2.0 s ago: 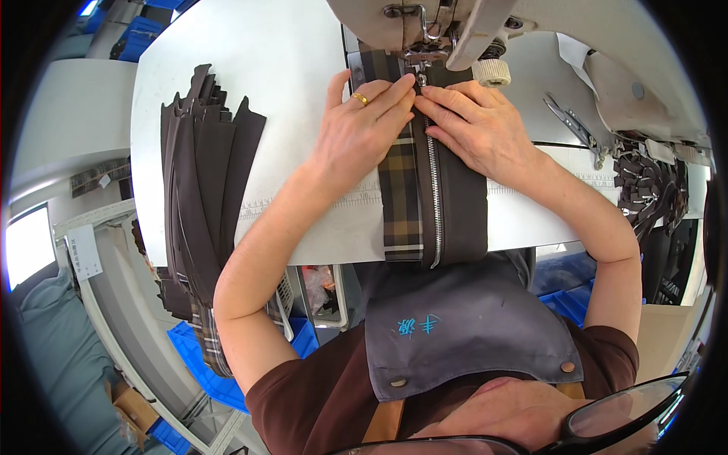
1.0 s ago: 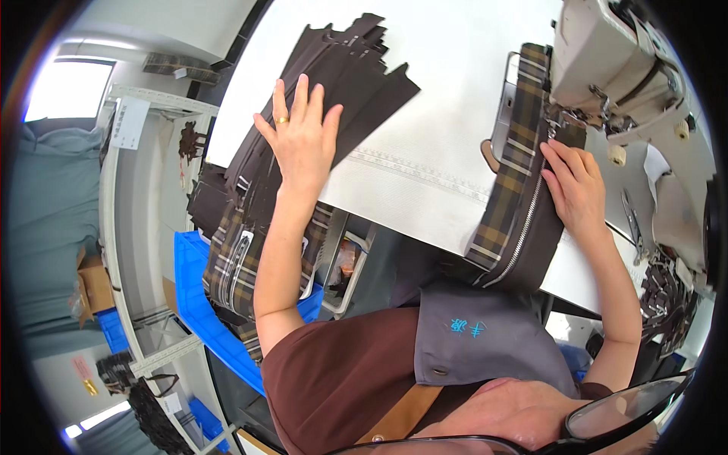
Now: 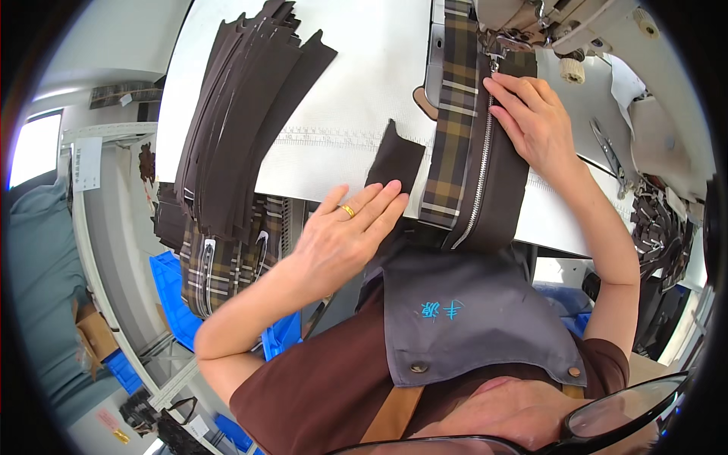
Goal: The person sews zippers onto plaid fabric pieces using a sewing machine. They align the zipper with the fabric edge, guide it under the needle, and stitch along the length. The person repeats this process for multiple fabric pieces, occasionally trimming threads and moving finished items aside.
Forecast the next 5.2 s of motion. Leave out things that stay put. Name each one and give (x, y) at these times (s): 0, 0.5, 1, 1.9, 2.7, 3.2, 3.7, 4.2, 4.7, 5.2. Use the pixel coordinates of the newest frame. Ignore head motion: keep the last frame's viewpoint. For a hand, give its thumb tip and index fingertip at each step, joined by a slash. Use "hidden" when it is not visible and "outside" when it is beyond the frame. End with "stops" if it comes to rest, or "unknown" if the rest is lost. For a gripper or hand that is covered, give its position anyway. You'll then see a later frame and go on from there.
dark brown lining strip: (390, 176) (401, 193) (446, 157) (441, 145) (447, 148) (448, 149) (444, 147) (442, 147) (435, 147) (440, 151)
left hand: (361, 231)/(400, 196) (393, 163)/(420, 141) (450, 93)/(478, 77) (449, 90)/(472, 79) (441, 100)/(482, 85) (446, 97)/(484, 76) (434, 91)/(478, 77) (453, 108)/(476, 75) (429, 87)/(474, 75) (433, 85)/(480, 74)
right hand: (495, 107)/(490, 83) (493, 111)/(491, 89) (489, 114)/(493, 93) (486, 120)/(491, 94) (484, 119)/(502, 67) (495, 114)/(513, 65) unknown

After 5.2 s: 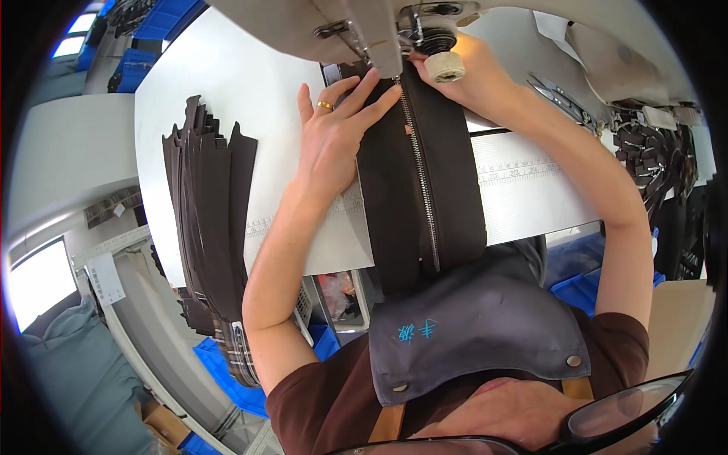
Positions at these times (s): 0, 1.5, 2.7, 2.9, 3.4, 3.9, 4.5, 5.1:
left hand: (357, 122)/(396, 89) (362, 126)/(398, 102) (349, 113)/(391, 89) (351, 112)/(391, 89) (383, 137)/(406, 119) (384, 234)/(407, 217) (401, 242)/(414, 220) (394, 235)/(416, 218)
right hand: (415, 64)/(416, 56) (416, 75)/(403, 59) (443, 86)/(411, 72) (448, 89)/(404, 70) (449, 94)/(432, 77) (466, 237)/(437, 211) (463, 242)/(440, 229) (459, 242)/(435, 226)

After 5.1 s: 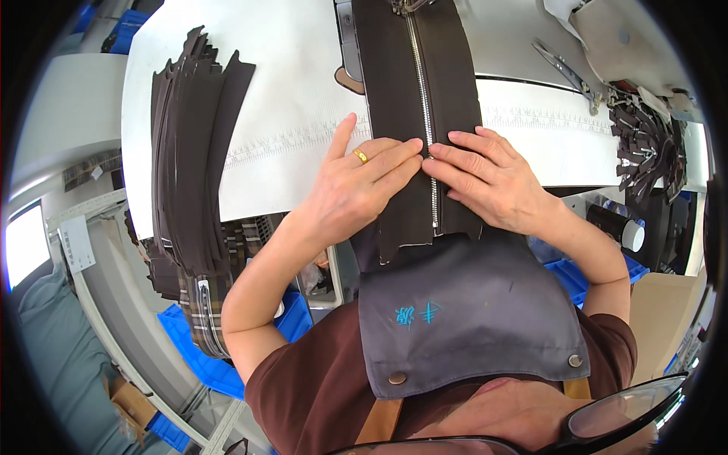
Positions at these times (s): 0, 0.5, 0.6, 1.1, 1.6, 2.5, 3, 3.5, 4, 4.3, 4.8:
plaid fabric panel with zipper: (437, 108) (439, 107) (438, 104) (436, 98) (433, 84) (421, 95) (423, 83) (422, 84) (421, 79) (419, 79) (415, 86)
dark brown lining strip: (396, 114) (401, 117) (401, 115) (400, 104) (400, 92) (378, 23) (371, 15) (370, 9) (369, 5) (371, 3) outside
left hand: (387, 175)/(413, 157) (395, 70)/(397, 43) (397, 70)/(398, 42) (396, 69)/(400, 42) (403, 76)/(405, 42) (397, 66)/(401, 42) (395, 58)/(399, 33) (390, 42)/(394, 31) (396, 35)/(390, 28) (387, 29)/(388, 23) (377, 15)/(378, 13)
right hand: (455, 191)/(432, 167) (457, 200)/(434, 177) (458, 204)/(437, 180) (454, 191)/(434, 159) (455, 169)/(433, 141) (443, 72)/(416, 56) (457, 21)/(440, 23) (418, 27)/(415, 18) (451, 59)/(453, 59) (423, 31)/(420, 23) (414, 43)/(413, 40)

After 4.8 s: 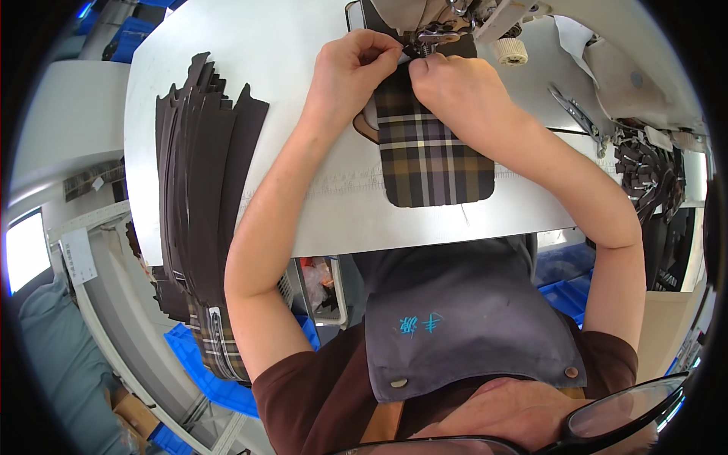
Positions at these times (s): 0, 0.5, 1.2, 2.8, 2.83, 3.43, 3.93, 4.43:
left hand: (394, 51)/(394, 47) (400, 57)/(398, 52) (404, 66)/(406, 58) (401, 63)/(404, 54) (401, 66)/(405, 55) (394, 80)/(404, 68) unknown
right hand: (430, 81)/(429, 78) (433, 76)/(434, 71) (423, 77)/(438, 77) (478, 109)/(471, 112) (483, 98)/(476, 98) (460, 89)/(434, 69) (454, 101)/(432, 76) (459, 86)/(446, 72)

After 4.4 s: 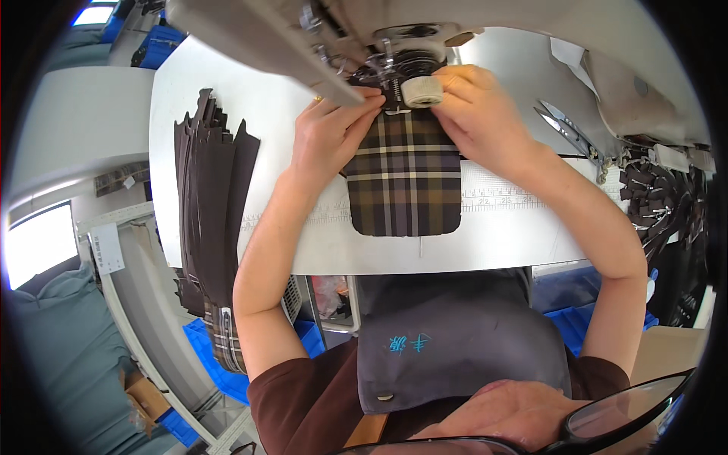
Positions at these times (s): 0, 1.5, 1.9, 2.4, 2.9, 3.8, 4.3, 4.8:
plaid fabric panel with zipper: (403, 154) (409, 153) (410, 156) (393, 154) (385, 127) (390, 158) (410, 153) (411, 154)
dark brown lining strip: hidden (360, 63) (358, 63) (358, 61) hidden hidden (366, 78) (365, 75)
left hand: (373, 111)/(380, 97) (389, 98)/(390, 86) (388, 102)/(391, 89) (387, 93)/(390, 86) (379, 91)/(385, 85) (385, 94)/(389, 90) (370, 114)/(390, 100) (372, 110)/(390, 100)
right hand: (441, 113)/(424, 100) (429, 150)/(422, 124) (413, 104)/(407, 95) (425, 206)/(404, 165) (394, 170)/(386, 153) (407, 191)/(395, 138) (444, 119)/(411, 100) (449, 120)/(407, 104)

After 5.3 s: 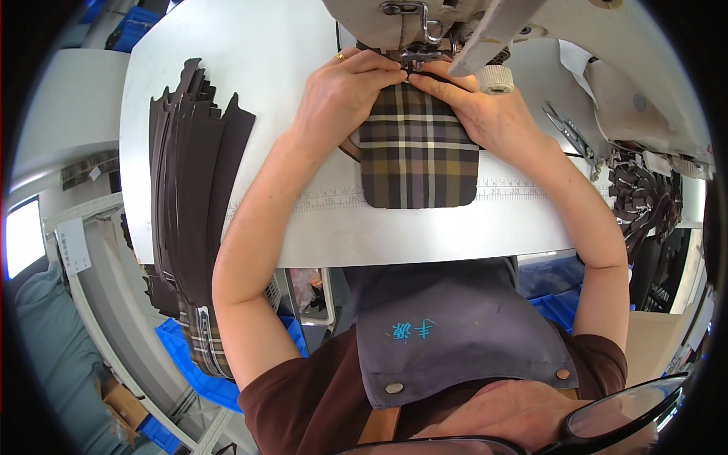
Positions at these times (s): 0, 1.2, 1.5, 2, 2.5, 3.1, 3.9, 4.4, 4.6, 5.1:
plaid fabric panel with zipper: (417, 131) (416, 126) (417, 123) (419, 123) (419, 119) (348, 103) (327, 164) (343, 164) (344, 164) (353, 180)
dark brown lining strip: hidden hidden hidden hidden hidden (296, 106) (298, 176) (318, 180) (318, 180) hidden
metal scissors: (571, 135) (571, 135) (571, 135) (571, 135) (574, 120) (594, 109) (449, 164) (561, 142) stops
left hand: (376, 80)/(400, 75) (374, 78)/(396, 74) (375, 76)/(397, 71) (377, 75)/(397, 72) (369, 63)/(376, 52) (374, 157)/(375, 157) (359, 253)/(364, 252) (368, 264)/(386, 252) (377, 260)/(391, 246) (373, 212)/(378, 193)

